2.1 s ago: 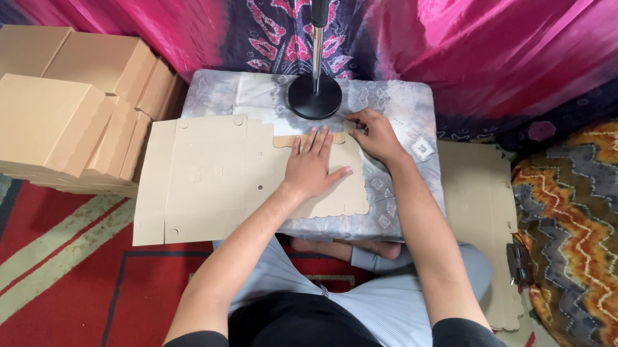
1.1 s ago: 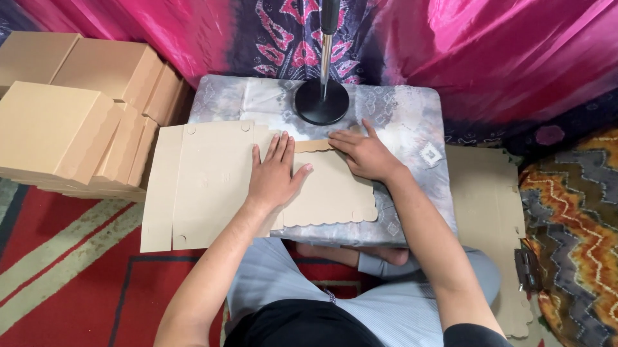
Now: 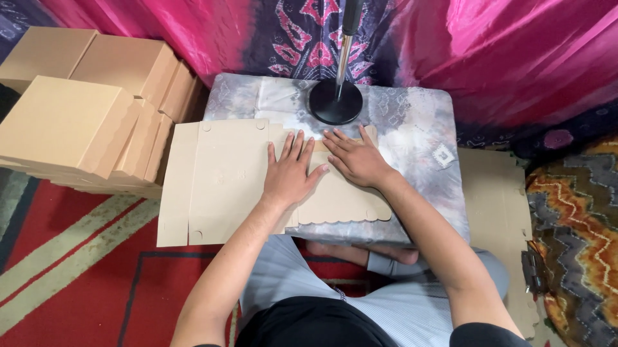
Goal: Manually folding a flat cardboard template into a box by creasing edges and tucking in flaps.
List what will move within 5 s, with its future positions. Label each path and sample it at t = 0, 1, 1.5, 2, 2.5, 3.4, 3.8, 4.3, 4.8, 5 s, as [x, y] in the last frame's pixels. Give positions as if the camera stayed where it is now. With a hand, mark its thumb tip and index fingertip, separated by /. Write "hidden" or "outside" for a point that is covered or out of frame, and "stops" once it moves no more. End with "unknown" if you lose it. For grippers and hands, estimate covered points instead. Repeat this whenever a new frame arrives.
right hand: [328, 158]/[322, 140] [356, 171]/[359, 151] [362, 208]/[365, 184] [361, 208]/[364, 186] [362, 230]/[366, 208] [347, 168]/[356, 145] [346, 167]/[356, 149] [359, 208]/[365, 186] [364, 227]/[364, 216] [366, 225]/[364, 216]

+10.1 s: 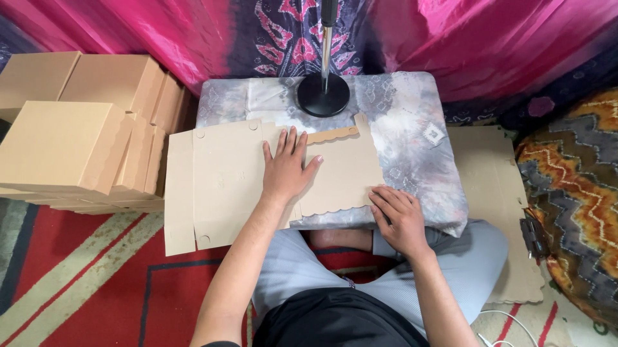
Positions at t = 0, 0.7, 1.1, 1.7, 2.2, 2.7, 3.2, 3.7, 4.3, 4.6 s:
right hand: [371, 207]/[368, 195] [362, 200]/[367, 182] [344, 163]/[354, 141] [351, 202]/[353, 176] [355, 200]/[358, 176] [343, 167]/[349, 145] [358, 164]/[358, 156] [352, 167]/[355, 150] stops

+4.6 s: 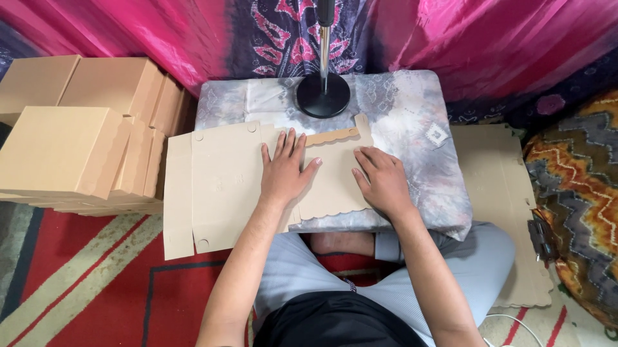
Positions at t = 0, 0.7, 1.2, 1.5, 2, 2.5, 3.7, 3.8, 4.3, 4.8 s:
right hand: [354, 171]/[355, 154] [352, 172]/[352, 154] [362, 201]/[364, 189] [362, 198]/[366, 185] [336, 172]/[340, 147] [340, 173]/[344, 149] [349, 186]/[350, 166] [353, 196]/[354, 175] [352, 221]/[357, 190] [335, 210]/[343, 169]

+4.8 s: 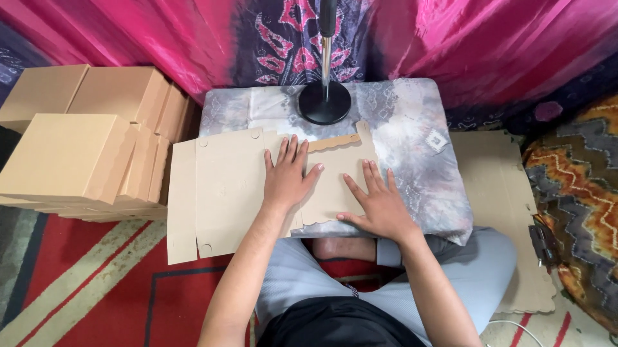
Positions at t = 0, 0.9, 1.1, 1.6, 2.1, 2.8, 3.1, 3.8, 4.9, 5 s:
flat cardboard box template: [279, 189] [278, 191] [278, 190] [278, 191] [277, 190] [275, 190] [274, 199] [331, 190] [343, 219] [343, 219]
right hand: [336, 216]/[343, 175] [347, 203]/[353, 171] [346, 202]/[356, 170] [344, 203]/[357, 171] [348, 198]/[357, 173] [356, 203]/[351, 205] [363, 213]/[354, 220] [408, 126]/[401, 118] [365, 163]/[365, 141] [362, 170]/[361, 147]

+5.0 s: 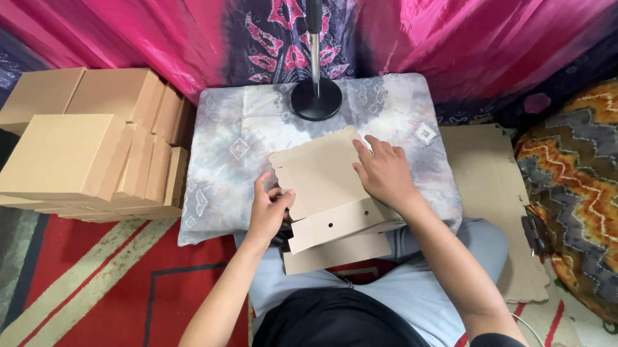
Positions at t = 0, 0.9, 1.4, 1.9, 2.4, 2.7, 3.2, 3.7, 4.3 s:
flat cardboard box template: [339, 213] [352, 208] [353, 215] [351, 213] [351, 214] [350, 213] [351, 215] [353, 216] [371, 218]
left hand: [294, 193]/[269, 176] [281, 180]/[276, 168] [285, 200]/[274, 188] [296, 165]/[288, 149] [296, 149]/[300, 132] [296, 149]/[300, 131] [288, 147]/[291, 141] [281, 145]/[282, 137] [273, 169]/[277, 163]
right hand: [357, 165]/[356, 142] [389, 170]/[384, 125] [365, 166]/[351, 142] [347, 173]/[335, 156] [324, 169]/[319, 147] [316, 164]/[309, 142] [317, 167]/[311, 144] [318, 174]/[309, 150] [319, 183]/[302, 162]

